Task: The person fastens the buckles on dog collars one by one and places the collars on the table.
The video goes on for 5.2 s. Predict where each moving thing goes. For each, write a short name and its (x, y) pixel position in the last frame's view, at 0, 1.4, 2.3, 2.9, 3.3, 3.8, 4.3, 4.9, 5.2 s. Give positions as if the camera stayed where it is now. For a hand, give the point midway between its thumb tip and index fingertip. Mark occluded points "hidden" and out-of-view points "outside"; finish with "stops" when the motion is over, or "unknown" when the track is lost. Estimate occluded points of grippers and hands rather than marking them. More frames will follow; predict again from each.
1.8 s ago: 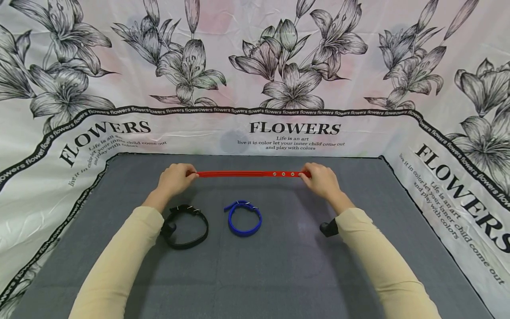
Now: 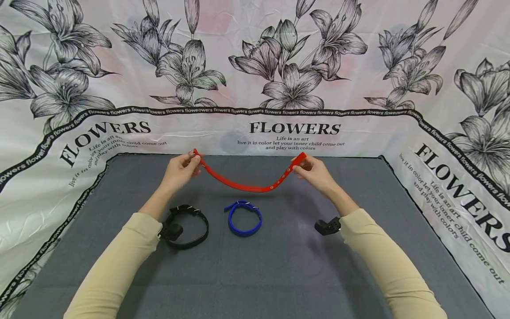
red dog collar: (249, 189) (250, 208) (254, 207) (253, 208) (254, 206) (254, 206) stops
left hand: (207, 155) (230, 156) (246, 167) (249, 169) (251, 169) (250, 168) (254, 169) (255, 167) (252, 164)
right hand: (295, 164) (270, 168) (258, 176) stops

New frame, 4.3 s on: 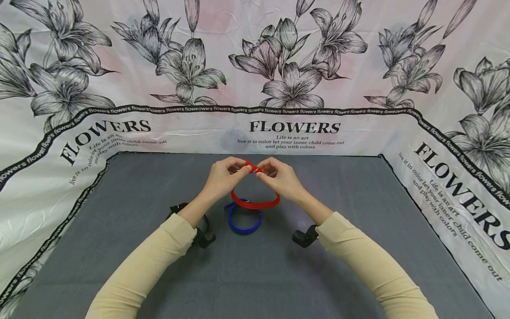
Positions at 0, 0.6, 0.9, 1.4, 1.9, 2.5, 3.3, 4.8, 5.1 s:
red dog collar: (256, 206) (256, 209) (255, 208) (254, 206) (255, 209) (256, 206) (246, 206) stops
left hand: (254, 167) (255, 165) (252, 162) (247, 157) (251, 161) (254, 173) (252, 168) (251, 166) (248, 162)

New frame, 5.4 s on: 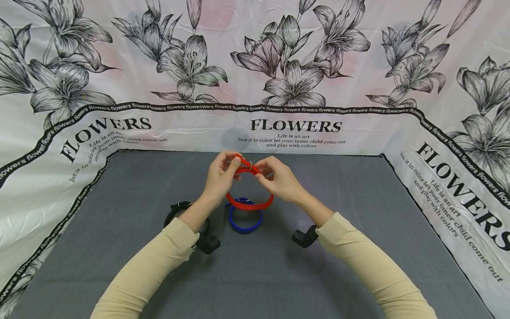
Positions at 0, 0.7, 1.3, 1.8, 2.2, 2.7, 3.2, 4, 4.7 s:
left hand: (245, 156) (242, 155) (245, 157) (254, 172) (256, 173) (258, 172) unknown
right hand: (260, 173) (258, 169) (257, 171) (259, 170) (259, 171) (259, 172) (264, 168) (263, 173) (265, 162)

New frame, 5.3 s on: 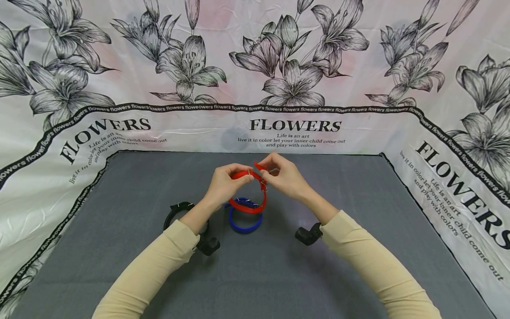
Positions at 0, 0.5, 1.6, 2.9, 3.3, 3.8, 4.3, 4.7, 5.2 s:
red dog collar: (248, 209) (248, 212) (250, 209) (255, 203) (267, 208) (277, 212) (287, 217) (293, 223) (304, 226)
left hand: (257, 172) (260, 173) (259, 172) (252, 167) (253, 175) (265, 183) (276, 189) (281, 198) (290, 203)
right hand: (264, 169) (265, 176) (264, 174) (273, 175) (282, 176) (292, 182) (301, 190) (306, 196) (314, 198)

